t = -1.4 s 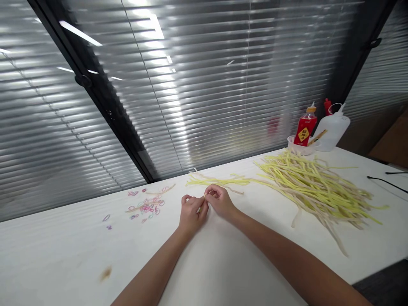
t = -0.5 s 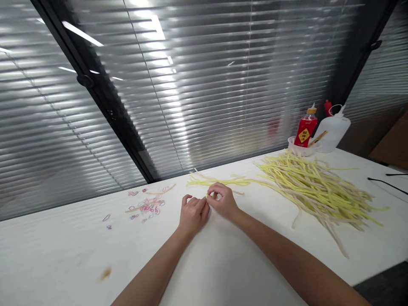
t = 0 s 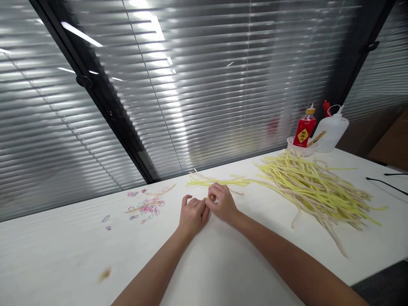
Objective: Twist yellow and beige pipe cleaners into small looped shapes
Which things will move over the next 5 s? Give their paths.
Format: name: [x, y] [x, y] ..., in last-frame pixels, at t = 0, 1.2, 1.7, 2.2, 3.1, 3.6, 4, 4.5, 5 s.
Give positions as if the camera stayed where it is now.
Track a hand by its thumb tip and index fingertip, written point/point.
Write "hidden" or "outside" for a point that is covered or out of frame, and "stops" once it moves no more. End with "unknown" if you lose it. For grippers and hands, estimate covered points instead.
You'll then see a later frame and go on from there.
left hand: [207, 204]/[208, 209] [202, 197]/[205, 203] [204, 199]/[205, 208] [206, 202]/[208, 209] [206, 199]/[205, 211] [205, 198]/[204, 210] [205, 200]/[202, 211] [207, 202]/[208, 212] [203, 198]/[211, 195]
right hand: [211, 199]/[212, 201] [207, 195]/[205, 195] [206, 196]/[205, 193] [207, 196]/[208, 196] [206, 197]/[206, 196] [205, 195]/[205, 193] [205, 200]/[203, 198] [208, 202]/[211, 201] [208, 194]/[211, 193]

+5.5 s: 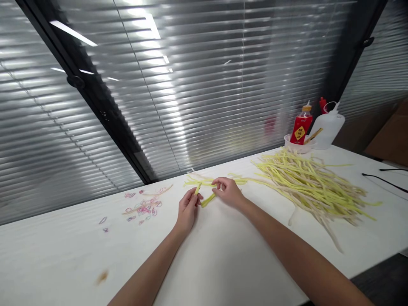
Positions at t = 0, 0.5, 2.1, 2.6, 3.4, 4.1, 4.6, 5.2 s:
small bunch of yellow and beige pipe cleaners: [210, 181] [210, 181] [210, 181] [215, 183] [209, 183] [211, 185] [214, 188] [213, 189]
left hand: [198, 194]/[201, 189] [207, 206]/[206, 195] unknown
right hand: [214, 189]/[212, 186] [224, 184]/[219, 181] [219, 186]/[217, 185] [221, 184]/[218, 185] [219, 185]/[216, 184] [220, 185]/[217, 184] [226, 178]/[222, 176] [222, 187]/[222, 186]

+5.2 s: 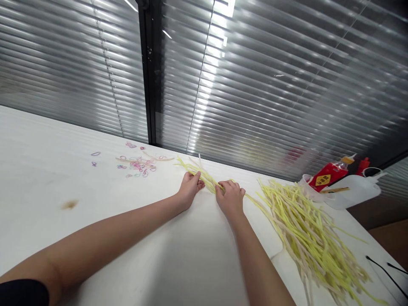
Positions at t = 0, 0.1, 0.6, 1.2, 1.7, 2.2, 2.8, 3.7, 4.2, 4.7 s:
yellow pipe cleaner: hidden hidden hidden hidden [228, 160] [226, 163] [245, 159] [232, 163] [206, 179] [210, 182]
small bunch of yellow and beige pipe cleaners: [210, 183] [210, 183] [214, 183] [214, 181] [216, 182] [215, 184] [215, 184] [213, 185] [192, 170] [192, 170]
left hand: [200, 171]/[197, 175] [203, 170]/[199, 177] [213, 182]/[211, 184] [215, 195]/[217, 179] [214, 194]/[214, 178] [210, 185]/[200, 167] [209, 185]/[208, 172] [200, 171]/[200, 175] [207, 176]/[209, 178] [209, 177]/[210, 177]
right hand: [219, 186]/[218, 185] [220, 186]/[218, 186] [223, 185]/[221, 186] [224, 181]/[220, 177] [235, 179]/[233, 175] [233, 180]/[230, 177] [243, 178]/[242, 175] [234, 179]/[232, 174] [211, 188]/[210, 183] [214, 186]/[212, 182]

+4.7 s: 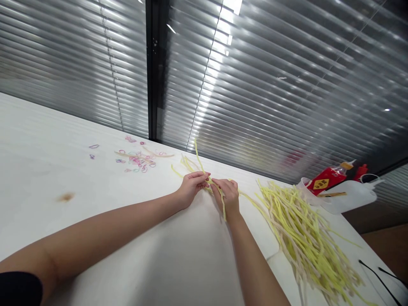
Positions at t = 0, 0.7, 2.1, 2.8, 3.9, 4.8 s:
yellow pipe cleaner: [210, 181] [212, 185] [209, 186] [211, 184] [213, 176] [224, 181]
left hand: [209, 176]/[210, 176] [213, 180]/[215, 181] [213, 180]/[210, 178] [214, 182]/[212, 179] [215, 184]/[212, 184] [221, 193]/[218, 197]
right hand: [213, 185]/[212, 180] [215, 185]/[210, 184] [212, 186]/[210, 187] [214, 186]/[214, 188] [216, 188]/[215, 190] [221, 184]/[220, 186]

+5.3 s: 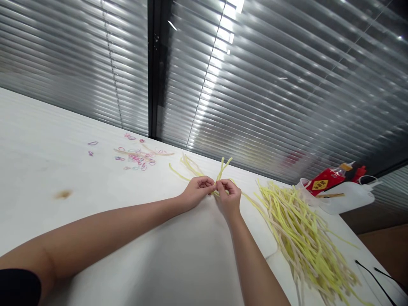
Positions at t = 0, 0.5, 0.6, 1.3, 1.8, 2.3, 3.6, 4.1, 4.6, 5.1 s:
yellow pipe cleaner: [219, 176] [219, 180] [219, 181] [225, 180] [227, 183] [227, 181] [223, 178] [225, 178] [224, 179] [221, 181]
left hand: [218, 187]/[216, 189] [218, 185]/[214, 185] [218, 185]/[214, 185] [218, 190]/[220, 192] [218, 191]/[219, 193] [218, 188]/[218, 191] [218, 183]/[217, 188] [216, 182]/[216, 186] [217, 182]/[216, 187] [214, 182]/[214, 181]
right hand: [218, 183]/[217, 186] [222, 182]/[222, 184] [222, 182]/[223, 183] [223, 181]/[220, 179] [223, 179]/[222, 181] [222, 179]/[223, 180] [224, 179]/[221, 176] stops

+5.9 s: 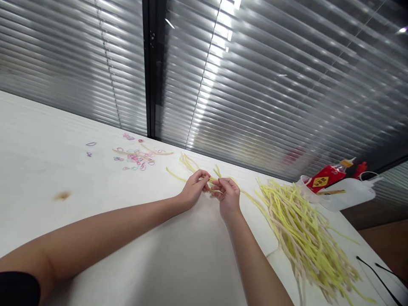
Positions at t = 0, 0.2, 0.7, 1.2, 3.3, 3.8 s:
right hand: [220, 179]/[220, 181] [219, 181]/[219, 183] [216, 183]/[218, 186] [217, 184]/[219, 188] [228, 176]/[221, 188] unknown

